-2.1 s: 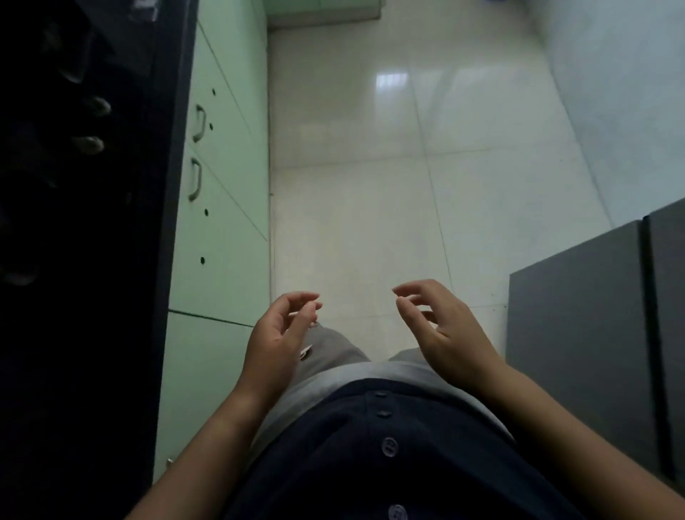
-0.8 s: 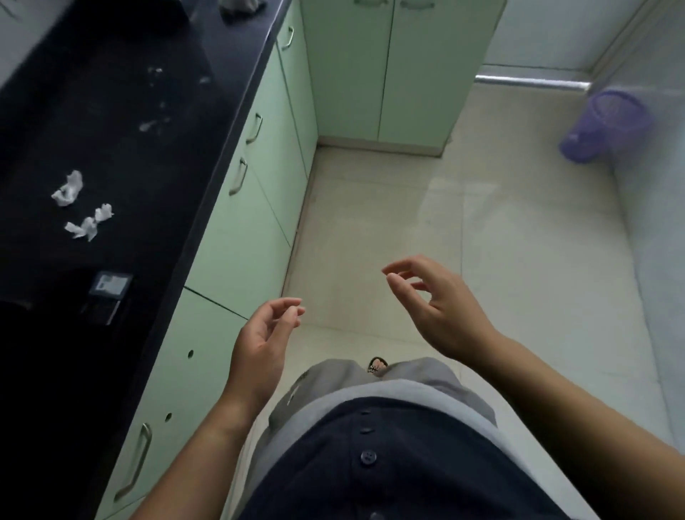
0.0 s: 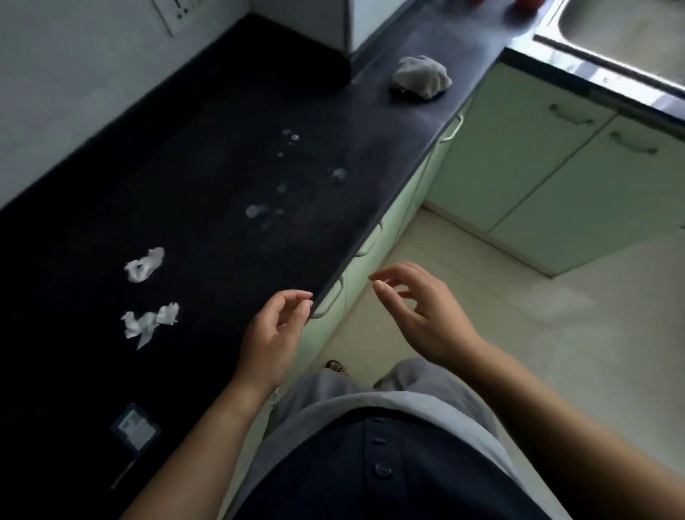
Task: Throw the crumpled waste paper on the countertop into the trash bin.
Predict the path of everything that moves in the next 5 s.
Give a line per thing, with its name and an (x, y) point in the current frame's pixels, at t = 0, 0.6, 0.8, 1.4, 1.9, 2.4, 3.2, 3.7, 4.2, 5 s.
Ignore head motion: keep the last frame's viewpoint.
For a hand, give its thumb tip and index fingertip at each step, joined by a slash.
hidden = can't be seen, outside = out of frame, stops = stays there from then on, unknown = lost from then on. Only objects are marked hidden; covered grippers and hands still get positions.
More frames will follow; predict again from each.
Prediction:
crumpled white waste paper: (148, 306) (148, 306) (148, 306) (139, 315) (144, 333) (155, 312) (207, 278) (484, 308) outside outside
left hand: (306, 303)/(315, 298) (173, 332)/(166, 335) (178, 339)/(155, 350) (178, 344)/(150, 352) (178, 346)/(148, 356) (179, 344)/(149, 355) (183, 336)/(160, 343) (350, 246)/(340, 239) outside outside
right hand: (376, 281)/(368, 278) (178, 247)/(174, 248) (149, 269)/(136, 265) (135, 294)/(122, 299) (155, 332)/(127, 339) (150, 311)/(150, 309) (199, 270)/(207, 279) (400, 213)/(419, 231) outside outside

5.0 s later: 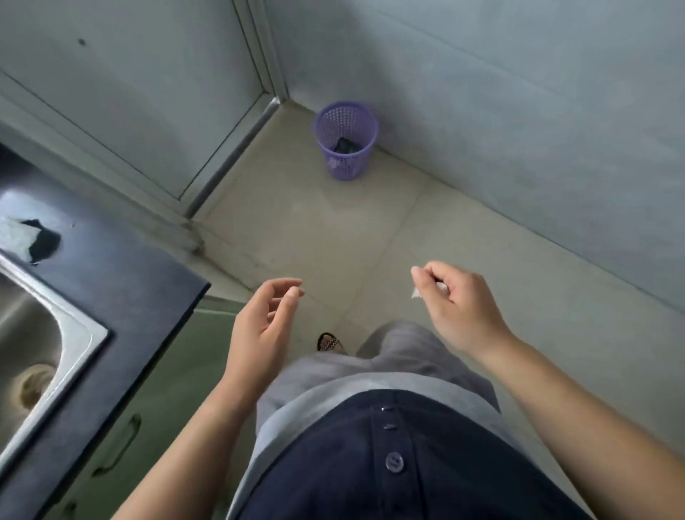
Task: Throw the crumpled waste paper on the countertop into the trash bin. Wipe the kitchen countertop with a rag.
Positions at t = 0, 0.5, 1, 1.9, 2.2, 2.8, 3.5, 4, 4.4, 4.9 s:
crumpled white waste paper: (437, 288) (438, 124) (414, 17) (345, 126) (339, 147) (337, 142) (337, 142) hidden hidden hidden
left hand: (296, 291)/(307, 286) (317, 109)/(323, 119) (321, 11)/(328, 6) (319, 117)/(315, 112) (319, 125)/(317, 115) (311, 66)/(310, 68) outside (358, 13)/(356, 25) (425, 131)/(414, 139) (556, 396)/(519, 390)
right hand: (415, 268)/(424, 301) (423, 107)/(429, 130) (401, 6)/(405, 19) (341, 122)/(342, 125) (337, 144)/(338, 143) (339, 63)/(343, 71) outside outside (386, 66)/(381, 87) (457, 311)/(443, 320)

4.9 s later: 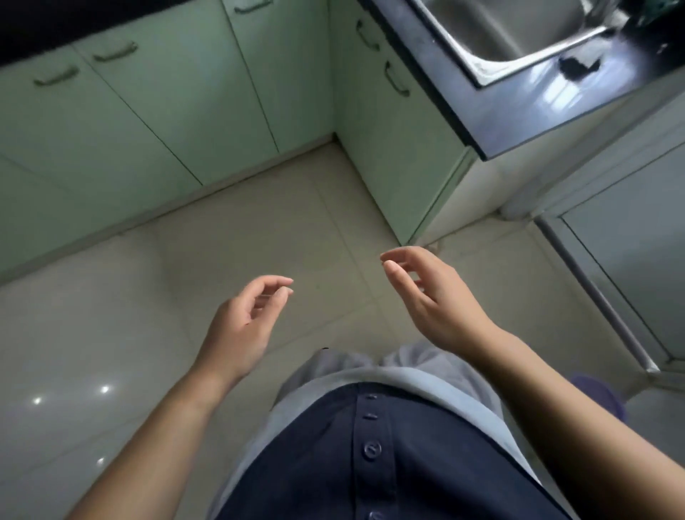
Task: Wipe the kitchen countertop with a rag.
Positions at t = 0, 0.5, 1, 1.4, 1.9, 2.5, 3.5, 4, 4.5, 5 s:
left hand: (285, 292)/(297, 284) (117, 229)/(130, 224) (38, 45)/(54, 52) outside outside outside outside/(19, 2) outside stops
right hand: (386, 264)/(379, 261) (189, 182)/(200, 190) (81, 3)/(96, 23) outside outside outside outside outside outside outside

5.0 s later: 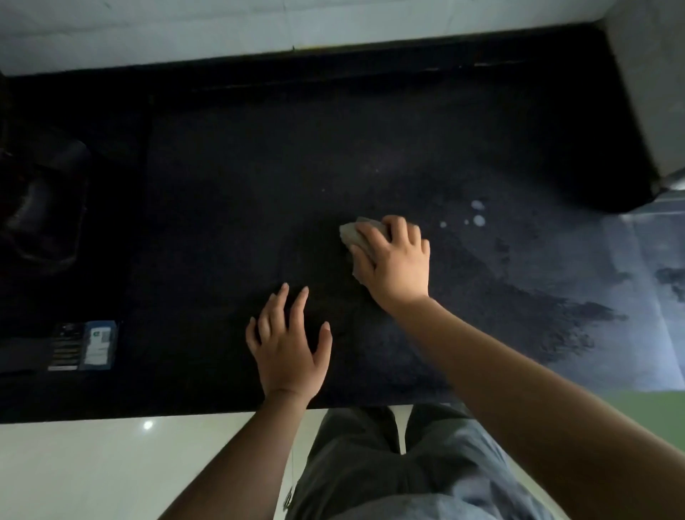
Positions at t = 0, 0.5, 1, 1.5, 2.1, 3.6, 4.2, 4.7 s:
grey cloth rag: (366, 240) (373, 224) (374, 235) (339, 265) (413, 282) (410, 221) (386, 181) (348, 251)
left hand: (324, 324)/(302, 292) (323, 324)/(303, 293) (323, 324)/(303, 293) (322, 322)/(303, 293) (328, 322)/(301, 294) (410, 326)/(378, 305) (265, 265)/(250, 239) (264, 265)/(253, 238)
right hand: (358, 246)/(365, 226) (365, 224)/(374, 206) (366, 237)/(372, 216) (334, 271)/(330, 245) (416, 297)/(413, 270) (412, 227)/(413, 206) (383, 175)/(392, 159) (342, 255)/(345, 233)

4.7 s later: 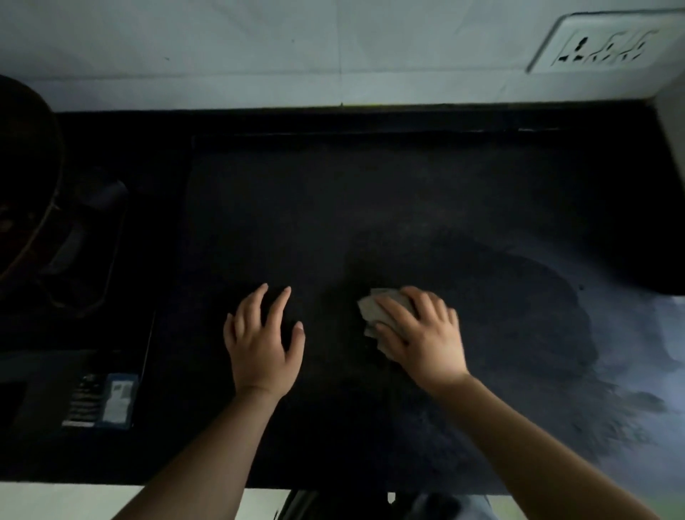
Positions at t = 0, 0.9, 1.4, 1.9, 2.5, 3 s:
grey cloth rag: (385, 313) (436, 340) (473, 335) (561, 404) outside outside
left hand: (299, 324)/(287, 292) (332, 395)/(321, 350) (335, 406)/(322, 363) (400, 428)/(375, 379) outside outside
right hand: (383, 321)/(385, 297) (432, 348)/(437, 325) (469, 341)/(479, 317) (566, 422)/(566, 394) outside outside

